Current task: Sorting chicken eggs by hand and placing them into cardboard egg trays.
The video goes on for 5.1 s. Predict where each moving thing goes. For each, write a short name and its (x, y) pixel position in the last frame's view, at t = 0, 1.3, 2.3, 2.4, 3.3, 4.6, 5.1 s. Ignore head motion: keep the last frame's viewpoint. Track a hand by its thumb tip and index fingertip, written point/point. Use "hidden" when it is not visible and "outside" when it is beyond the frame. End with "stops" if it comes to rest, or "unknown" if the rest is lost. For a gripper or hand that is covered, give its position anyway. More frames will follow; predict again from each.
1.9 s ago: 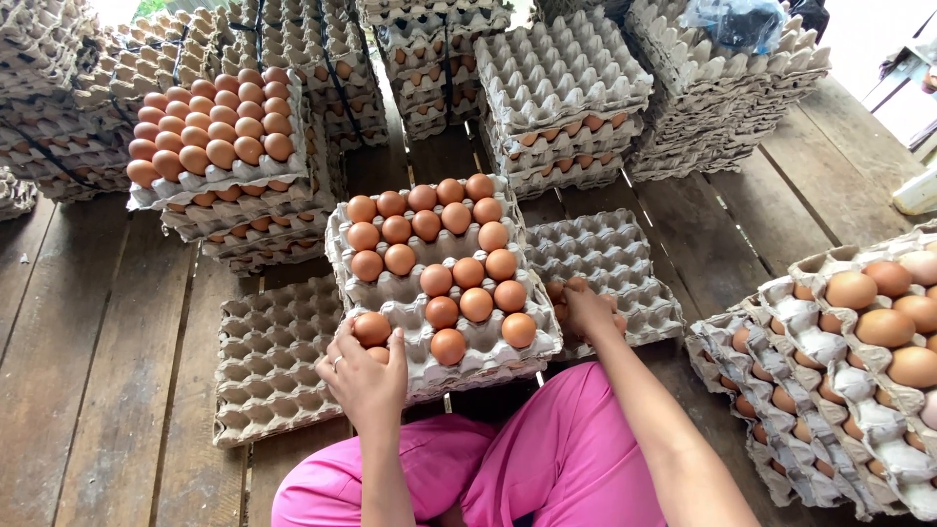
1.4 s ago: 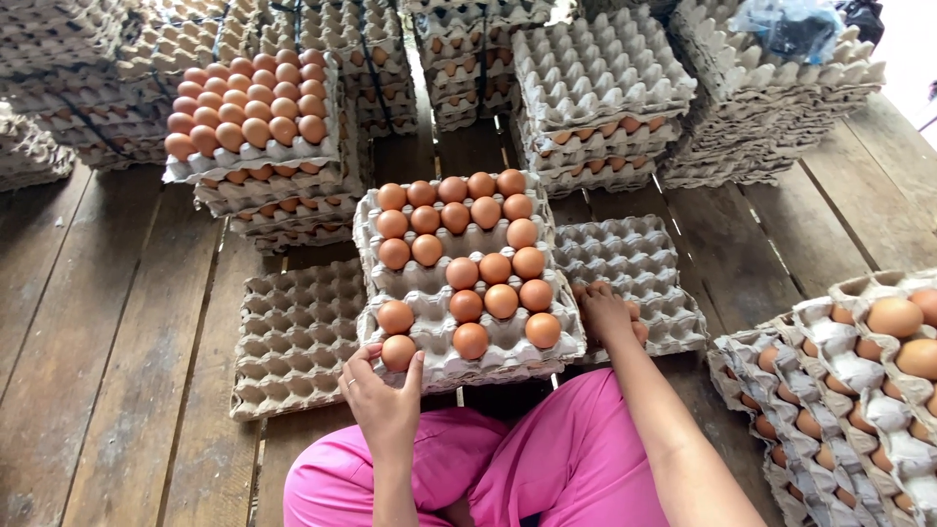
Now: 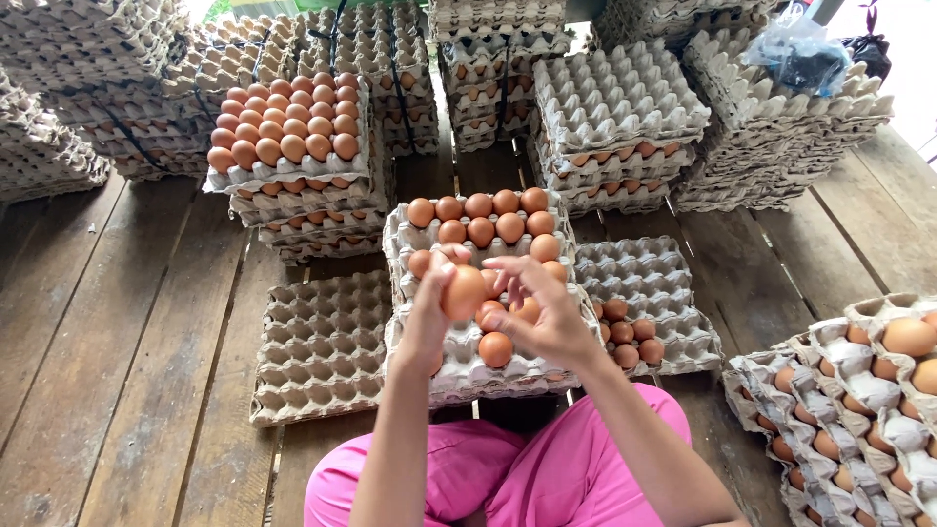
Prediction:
brown egg: (463, 293) (533, 334) (666, 323) (664, 322) hidden (663, 320) (663, 320)
brown egg: (495, 348) (495, 348) (495, 348) (495, 348) (495, 348) (459, 372) (472, 379)
brown egg: (561, 338) (561, 338) (561, 338) (561, 338) (561, 338) (539, 383) (511, 421)
left hand: (445, 256)/(465, 247) (517, 341)/(516, 305) (427, 371)/(407, 352) (433, 371)/(404, 348) (499, 364)/(473, 339) (445, 360)/(464, 348) (438, 346)/(459, 366)
right hand: (482, 318)/(485, 262) (516, 336)/(520, 316) (659, 337)/(672, 322) (658, 335)/(671, 320) (587, 287)/(599, 295) (546, 341)/(533, 356) (494, 381)/(477, 364)

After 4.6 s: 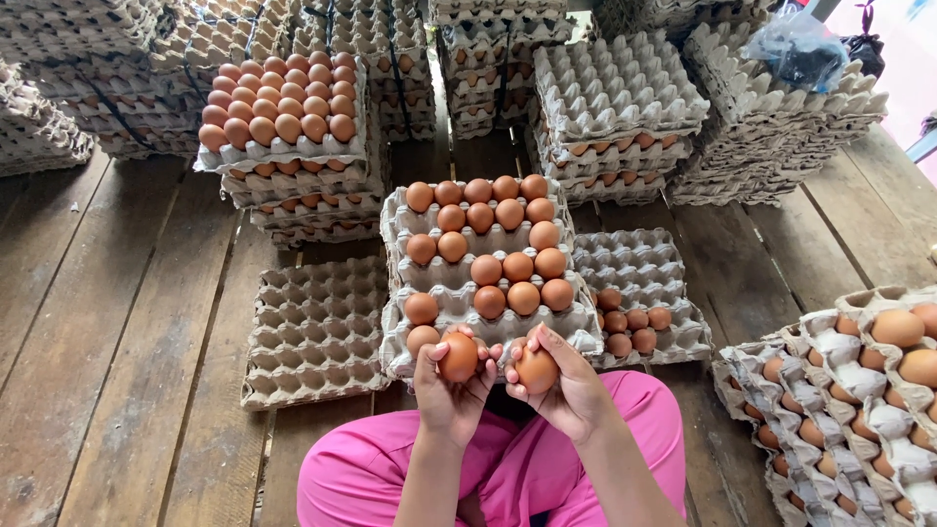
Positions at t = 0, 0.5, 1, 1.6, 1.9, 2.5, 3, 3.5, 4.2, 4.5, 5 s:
brown egg: (457, 356) (470, 363) (515, 351) (675, 298) (675, 314) stops
brown egg: (536, 369) (508, 405) (542, 385) hidden hidden hidden hidden hidden hidden (677, 332) (687, 332)
left hand: (444, 343)/(463, 332) (437, 329)/(457, 349) (416, 328)/(439, 349) (400, 335)/(392, 329) (420, 336)/(398, 327) (422, 332)/(402, 329) (426, 336)/(403, 327) stops
right hand: (545, 327)/(532, 341) (493, 365)/(475, 349) (516, 381)/(522, 330) (666, 307)/(685, 299) (665, 325)/(683, 314) (665, 323)/(681, 310) (679, 313)/(679, 316) (645, 319)/(648, 306) (647, 326)/(650, 308) (700, 317)/(687, 313) (672, 343)/(690, 325)

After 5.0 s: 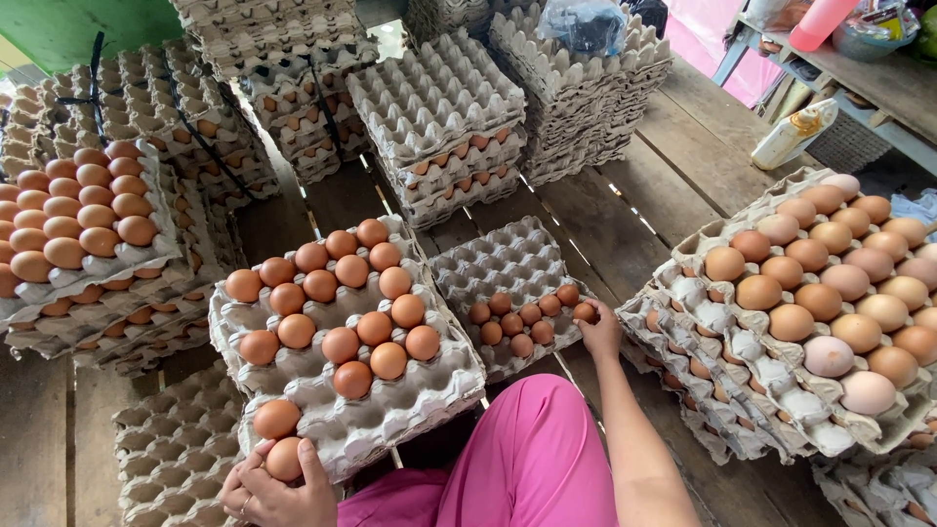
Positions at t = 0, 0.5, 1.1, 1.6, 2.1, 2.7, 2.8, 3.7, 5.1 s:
brown egg: (375, 326) (375, 326) (375, 326) (375, 326) (372, 337) (445, 328) (455, 330) (572, 317) hidden
left hand: (308, 442)/(272, 450) (306, 445)/(267, 455) (320, 449)/(272, 453) stops
right hand: (578, 323)/(587, 301) (573, 327)/(588, 310) (580, 308)/(592, 297) (395, 305)/(390, 294) (370, 351)/(362, 316) (444, 309)/(445, 312) (470, 286)/(455, 314) (567, 331)/(579, 305) (554, 286)/(552, 267)

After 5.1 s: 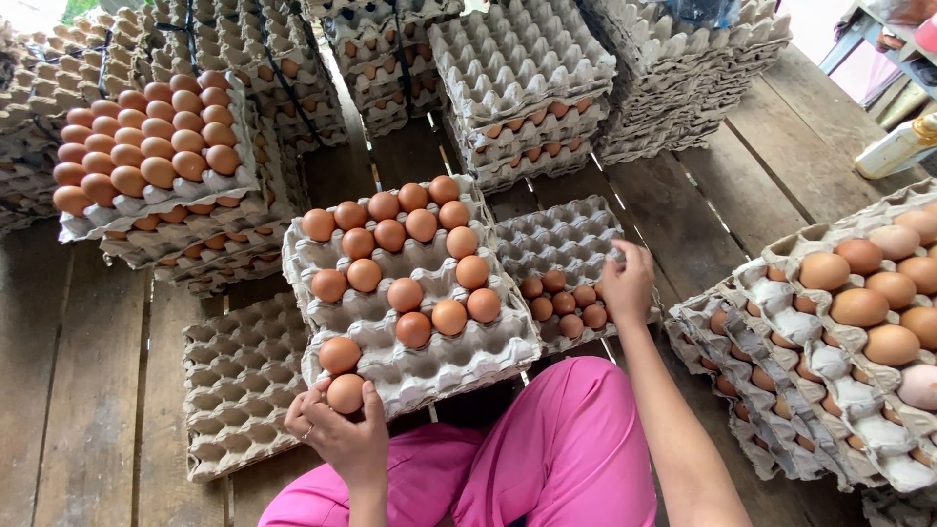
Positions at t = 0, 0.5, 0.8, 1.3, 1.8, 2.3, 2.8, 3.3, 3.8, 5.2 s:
brown egg: (346, 392) (344, 390) (344, 410) (386, 434) (540, 307) (555, 320) (550, 324) hidden hidden hidden
brown egg: (420, 224) (420, 224) (420, 224) (420, 224) (420, 224) (420, 224) (420, 224) (420, 224) (420, 224) (430, 287)
left hand: (370, 387)/(329, 385) (368, 385)/(327, 383) (326, 419)/(337, 379) (324, 421)/(361, 393) (342, 390)/(326, 381) (367, 360)/(323, 342) stops
right hand: (611, 262)/(612, 243) (413, 344)/(398, 328) (385, 396)/(363, 365) (389, 474)/(368, 414) (546, 321)/(541, 281) (560, 326)/(553, 313) (544, 326)/(535, 313) (539, 315)/(538, 304) (436, 240)/(425, 210) (418, 309)/(411, 265)

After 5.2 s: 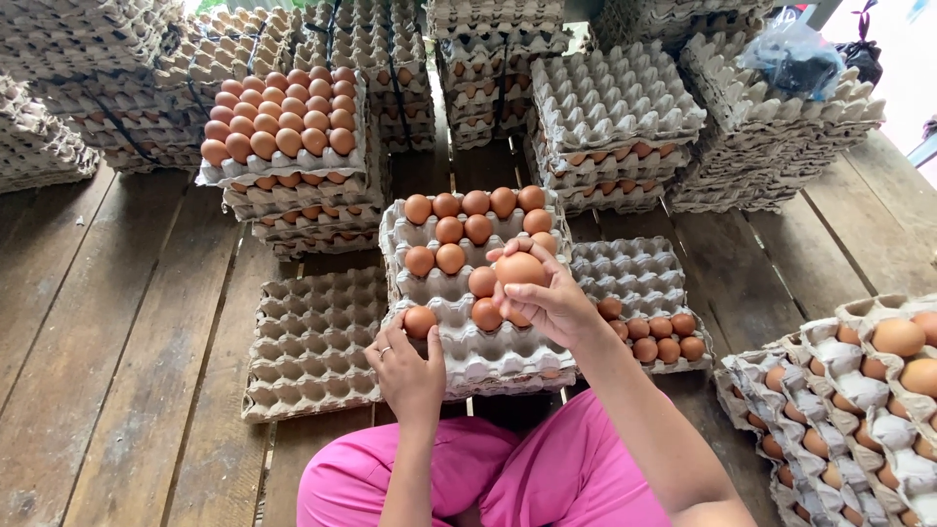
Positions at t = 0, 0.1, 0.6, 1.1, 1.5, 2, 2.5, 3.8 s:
brown egg: (521, 274) (532, 276) (571, 280) (666, 276) (600, 271) (577, 283) stops
brown egg: (419, 321) (419, 321) (419, 321) (419, 321) (419, 321) (419, 321) (420, 313) (406, 335)
brown egg: (486, 313) (486, 313) (486, 313) (486, 313) (486, 313) (486, 313) (486, 313) (507, 313)
left hand: (438, 331)/(405, 315) (438, 331)/(406, 316) (438, 332)/(405, 320) (434, 332)/(402, 319) (434, 328)/(402, 314) (433, 329)/(404, 311) (434, 328)/(404, 308) (386, 349)/(396, 316)
right hand: (510, 289)/(510, 250) (525, 275)/(525, 259) (575, 270)/(564, 253) (681, 247)/(666, 253) (596, 267)/(606, 264) (580, 285)/(580, 280) (578, 282)/(575, 279) (519, 316)/(505, 286)

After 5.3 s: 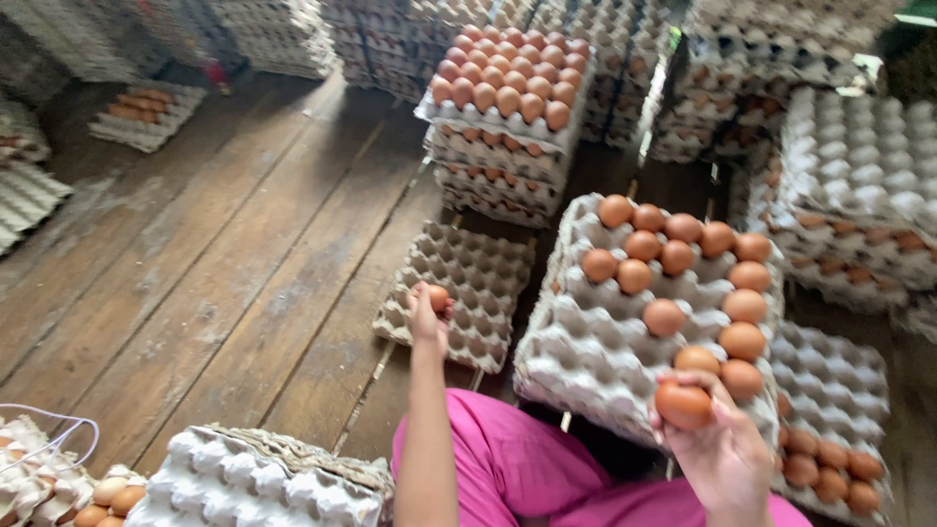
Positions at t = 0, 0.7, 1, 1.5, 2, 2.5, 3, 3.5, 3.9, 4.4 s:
brown egg: (435, 299) (468, 298) (472, 297) stops
brown egg: (684, 403) (672, 394) (673, 389) (677, 390) (674, 394) (671, 391) (684, 396) (644, 388) (641, 391) (613, 384)
left hand: (423, 286)/(424, 285) (476, 311)/(464, 292) (475, 312)/(465, 292) (460, 309)/(428, 318) (459, 309)/(449, 308) (541, 269)/(536, 253) (680, 421)/(693, 379) (667, 422)/(668, 368) (653, 426)/(631, 346) (604, 376)/(624, 348)
right hand: (722, 407)/(684, 379) (698, 393)/(669, 373) (698, 390)/(669, 367) (703, 391)/(679, 365) (684, 393)/(676, 370) (656, 406)/(672, 367) (733, 389)/(679, 371) (671, 378)/(654, 358) (632, 387)/(631, 367) (655, 374)/(635, 375)

